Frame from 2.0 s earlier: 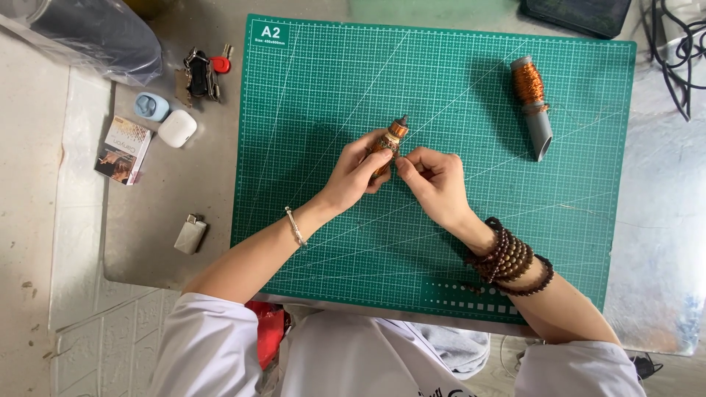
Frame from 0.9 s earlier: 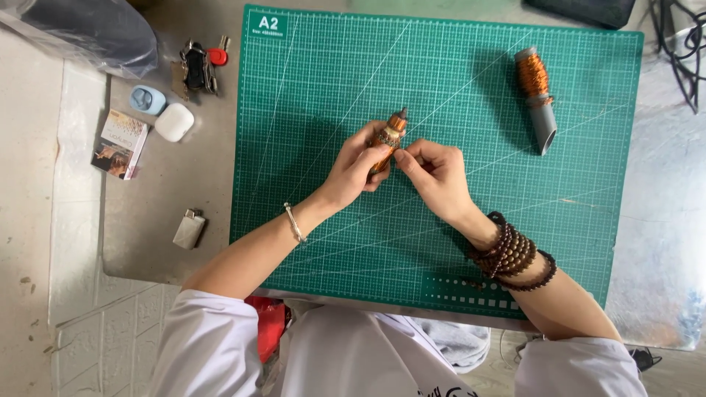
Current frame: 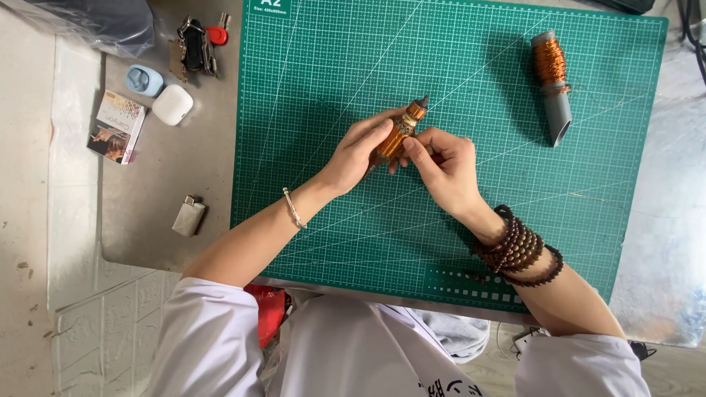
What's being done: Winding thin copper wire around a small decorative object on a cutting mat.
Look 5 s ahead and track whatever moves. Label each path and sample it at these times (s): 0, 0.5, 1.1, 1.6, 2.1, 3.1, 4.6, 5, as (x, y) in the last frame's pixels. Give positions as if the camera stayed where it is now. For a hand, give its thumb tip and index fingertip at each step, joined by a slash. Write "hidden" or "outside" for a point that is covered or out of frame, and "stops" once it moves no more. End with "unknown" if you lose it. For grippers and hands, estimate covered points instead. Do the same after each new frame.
copper-wound motor armature: (399, 131) (400, 128) (401, 133) (394, 128) (381, 113) (330, 77) (374, 102) (375, 102)
left hand: (389, 126)/(415, 112) (397, 137)/(415, 114) (407, 142)/(421, 125) (404, 134)/(417, 117) (387, 119)/(402, 104) (335, 78)/(358, 47) (387, 119)/(393, 87) (388, 114)/(393, 78)
right hand: (400, 137)/(397, 153) (406, 139)/(401, 152) (414, 148)/(411, 150) (424, 144)/(419, 146) (437, 136)/(432, 137) (460, 120)/(455, 125) (429, 133)/(411, 100) (406, 129)/(393, 131)

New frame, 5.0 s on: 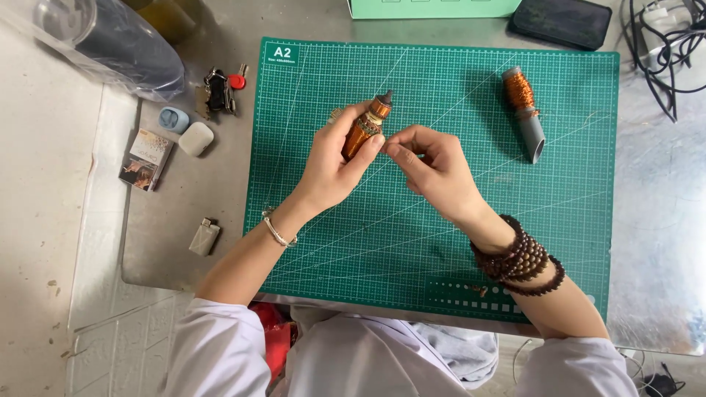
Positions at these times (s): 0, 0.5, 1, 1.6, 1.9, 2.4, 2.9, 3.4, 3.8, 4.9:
copper-wound motor armature: (366, 127) (371, 134) (377, 138) (378, 143) (377, 141) (375, 142) (372, 141) (375, 143) stops
left hand: (378, 135)/(380, 108) (374, 136)/(388, 115) (377, 138)/(393, 129) (370, 137)/(391, 125) (368, 143)/(387, 128) (367, 141)/(384, 127) (365, 138)/(380, 134) (368, 139)/(387, 132) (370, 139)/(391, 133) (371, 149)/(392, 144)

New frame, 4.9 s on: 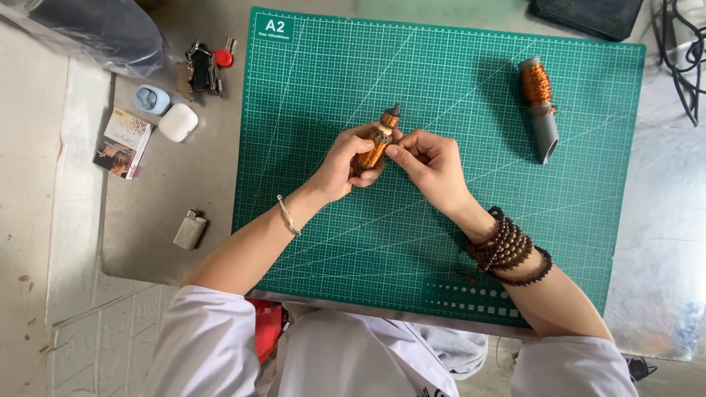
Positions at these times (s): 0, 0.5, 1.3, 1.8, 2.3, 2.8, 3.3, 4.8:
left hand: (374, 143)/(397, 138) (372, 149)/(397, 137) (373, 153)/(396, 143) (374, 154)/(397, 143) (374, 154)/(396, 144) (374, 153)/(397, 145) (369, 138)/(397, 129) (382, 151)/(414, 135)

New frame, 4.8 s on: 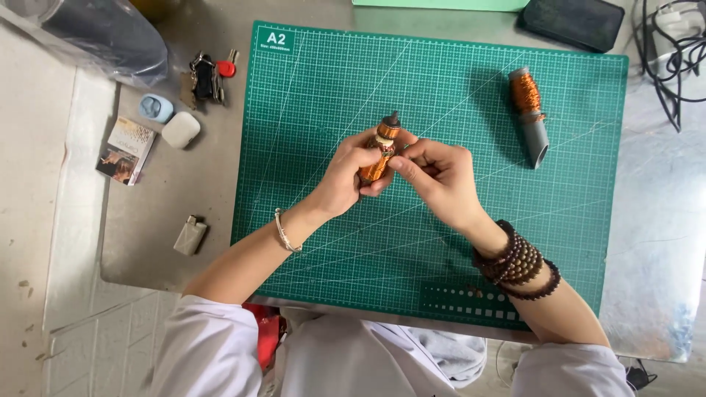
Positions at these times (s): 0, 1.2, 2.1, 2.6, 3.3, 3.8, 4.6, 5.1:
copper-wound motor armature: (378, 151) (390, 139) (381, 136) (379, 139) (377, 140) (379, 142) (385, 143) (378, 144)
left hand: (379, 156)/(409, 141) (380, 137)/(401, 125) (369, 137)/(389, 123) (370, 138)/(393, 132) (375, 147)/(396, 141) (377, 138)/(398, 134) (376, 143)/(396, 133) (373, 149)/(389, 136)
right hand: (391, 163)/(395, 169) (397, 141)/(395, 154) (397, 144)/(394, 147) (392, 143)/(391, 148) (391, 149)/(391, 157) (392, 148)/(394, 155) (390, 146)/(391, 156) (389, 153)/(390, 164)

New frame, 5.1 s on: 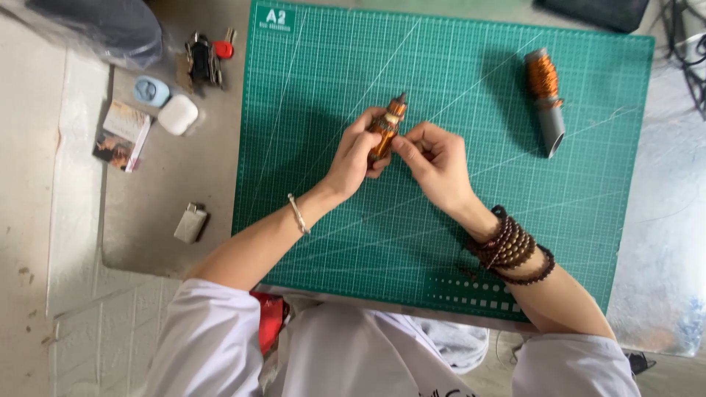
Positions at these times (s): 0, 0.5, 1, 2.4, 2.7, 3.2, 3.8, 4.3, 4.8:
left hand: (380, 136)/(396, 121) (380, 136)/(396, 125) (376, 134)/(396, 124) (380, 142)/(397, 130) (380, 141)/(398, 131) (384, 131)/(405, 116) (388, 125)/(407, 109) (383, 123)/(403, 107) (387, 128)/(404, 113)

